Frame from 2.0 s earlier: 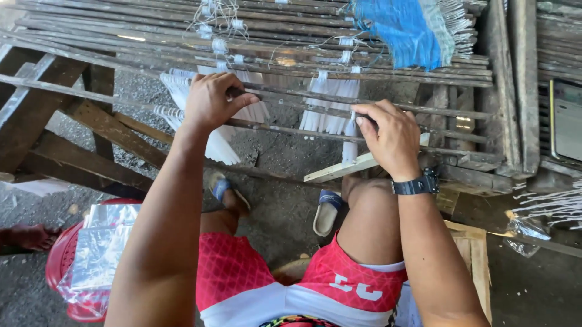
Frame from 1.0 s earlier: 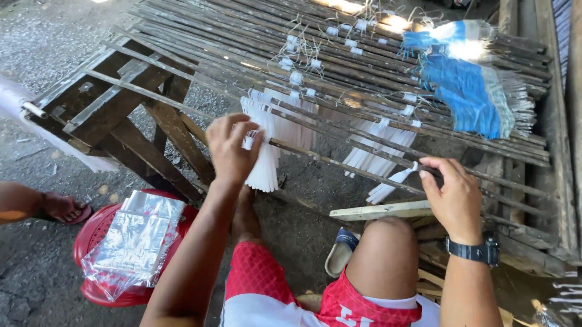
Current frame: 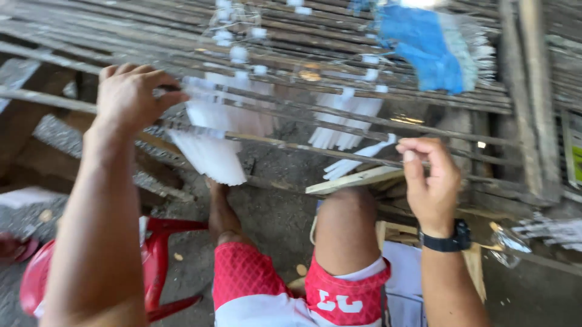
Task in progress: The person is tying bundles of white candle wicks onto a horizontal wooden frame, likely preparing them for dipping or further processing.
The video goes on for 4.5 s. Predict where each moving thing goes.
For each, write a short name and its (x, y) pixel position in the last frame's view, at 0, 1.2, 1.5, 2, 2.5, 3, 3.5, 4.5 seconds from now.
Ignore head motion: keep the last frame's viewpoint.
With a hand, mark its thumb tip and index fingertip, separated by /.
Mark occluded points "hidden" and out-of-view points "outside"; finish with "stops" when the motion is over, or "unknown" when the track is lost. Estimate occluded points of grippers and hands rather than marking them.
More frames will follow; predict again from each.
long wooden rod: (250, 95) (250, 57) outside outside outside outside (355, 0) (339, 1)
large bunch of white candles: (235, 109) (214, 86) (235, 63) (276, 42) (283, 44) (290, 42) (299, 49) (288, 52)
small bundle of white candles: hidden hidden (266, 56) (319, 42) (347, 43) (353, 44) (351, 38) (360, 39)
left hand: (189, 97)/(176, 83) (185, 54)/(179, 46) outside outside outside outside outside outside
right hand: (409, 150)/(399, 147) (307, 147)/(297, 142) (309, 57)/(311, 34) (304, 27)/(304, 26) (348, 23)/(340, 20) (348, 29)/(338, 18) (325, 33)/(330, 20) (356, 22)/(372, 15)

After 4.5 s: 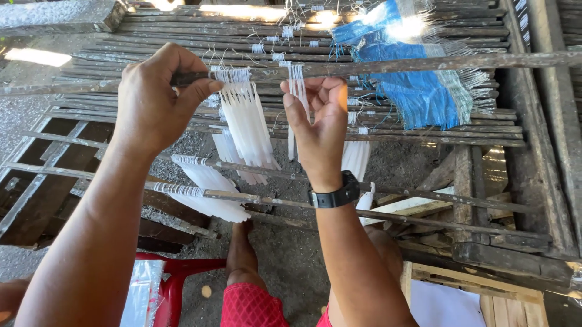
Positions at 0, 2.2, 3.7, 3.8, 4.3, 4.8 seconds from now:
long wooden rod: (282, 73) (239, 136) (266, 141) stops
long wooden rod: (259, 200) (259, 200) (294, 222) (294, 223) (277, 211) (259, 193)
large bunch of white candles: (246, 121) (228, 160) (237, 149) stops
large bunch of white candles: (209, 203) (209, 203) (219, 234) (221, 230) (169, 202) (166, 191)
small bundle of white candles: (297, 109) (562, 298) (494, 305) (497, 307) (491, 306) (337, 238)
left hand: (221, 81)/(201, 77) (194, 124)/(174, 136) (242, 216)/(239, 199) (242, 217)/(239, 199) (243, 209)/(236, 197) (249, 201)/(240, 187)
right hand: (288, 96)/(307, 85) outside outside outside (560, 288)/outside (352, 213)/(332, 199)

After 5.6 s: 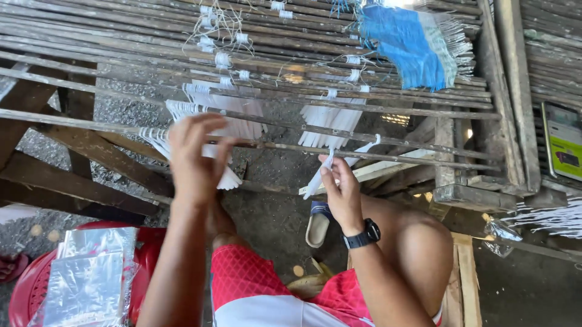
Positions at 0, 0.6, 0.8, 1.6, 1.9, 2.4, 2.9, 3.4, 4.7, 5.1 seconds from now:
long wooden rod: (241, 93) (241, 93) (241, 93) (241, 93) (241, 93) (241, 93) (241, 93) (241, 93) (241, 93) (249, 103)
long wooden rod: (241, 143) (234, 133) stops
large bunch of white candles: (223, 107) (223, 107) (223, 107) (223, 107) (223, 107) (223, 107) (223, 107) (223, 107) (223, 107) (210, 115)
small bundle of white candles: (318, 174) (315, 162) stops
left hand: (234, 133)/(224, 124) (149, 85)/(134, 76) (169, 85)/(159, 80) (182, 84)/(163, 76) (184, 77)/(163, 80) (183, 77)/(164, 78) (184, 77)/(166, 76) (189, 78)/(168, 73) (168, 93)/(156, 86) (162, 86)/(154, 75)
right hand: (325, 168)/(323, 158) (258, 198)/(257, 196) (243, 161)/(242, 151) (221, 106)/(222, 102) (232, 106)/(237, 106) (223, 101)/(227, 98) (228, 102)/(230, 99) (217, 104)/(224, 105) (229, 103)/(233, 105) (228, 108)/(226, 105)

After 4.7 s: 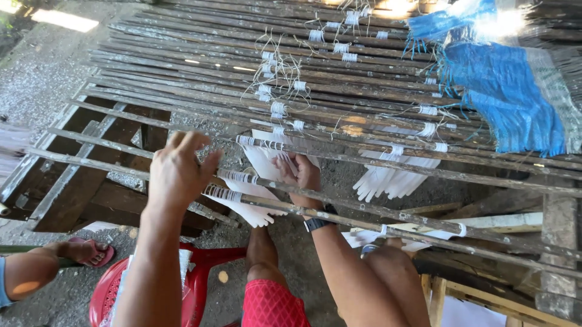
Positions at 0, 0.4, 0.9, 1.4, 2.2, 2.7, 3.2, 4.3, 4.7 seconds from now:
long wooden rod: (305, 152) (297, 151) (304, 149) (297, 147) (300, 139) stops
left hand: (218, 153)/(208, 146) (215, 141)/(209, 131) (219, 136)/(211, 126) (220, 135)/(214, 125) (235, 137)/(224, 129) (234, 146)/(226, 150) (237, 143)/(228, 146) stops
right hand: (277, 158)/(281, 158) (275, 164)/(275, 158) (280, 164)/(277, 156) (285, 169)/(291, 152) (278, 187)/(280, 175) (269, 176)/(274, 175) (268, 181)/(270, 174) (264, 175)/(267, 171) (258, 172)/(266, 173)

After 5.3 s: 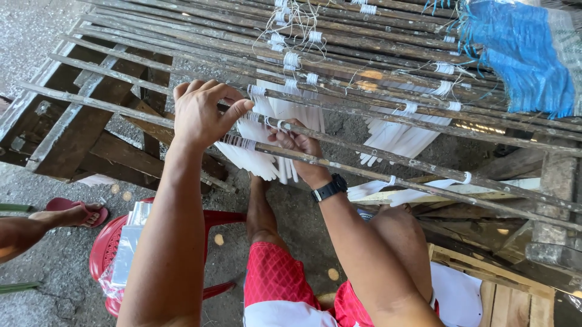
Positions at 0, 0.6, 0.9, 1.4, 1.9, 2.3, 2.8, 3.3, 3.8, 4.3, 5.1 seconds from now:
small bundle of white candles: (287, 156) (296, 157) (305, 158) (276, 155) (276, 155) (282, 142) (307, 149) stops
small bundle of white candles: hidden hidden hidden hidden hidden hidden hidden (273, 138) (278, 150) (279, 141) (288, 155)
right hand: (277, 133)/(275, 129) (294, 136)/(296, 130) (310, 149)/(318, 131) (342, 184)/(339, 178) (312, 164)/(323, 153) (278, 157)/(283, 128) (272, 137)/(279, 122) (273, 127)/(278, 124) (258, 126)/(263, 124) (255, 126)/(261, 118) (280, 153)/(279, 141)

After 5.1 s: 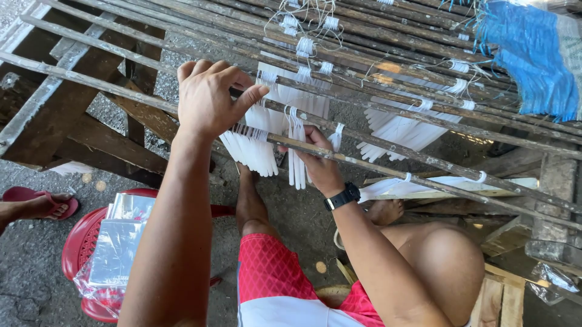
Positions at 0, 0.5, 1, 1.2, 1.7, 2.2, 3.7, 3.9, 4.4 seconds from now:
small bundle of white candles: (335, 141) (335, 141) (354, 157) (361, 162) (375, 174) (427, 190) stops
small bundle of white candles: (296, 150) (296, 144) (290, 142) (287, 154) (361, 179) (412, 192) (418, 189) stops
right hand: (292, 147)/(289, 135) (299, 153)/(301, 137) (281, 128)/(283, 115) (287, 115)/(290, 115) (406, 159)/(409, 154) (483, 185)/(483, 177) (293, 176)/(293, 164) (301, 177)/(296, 164) (300, 180)/(295, 167)

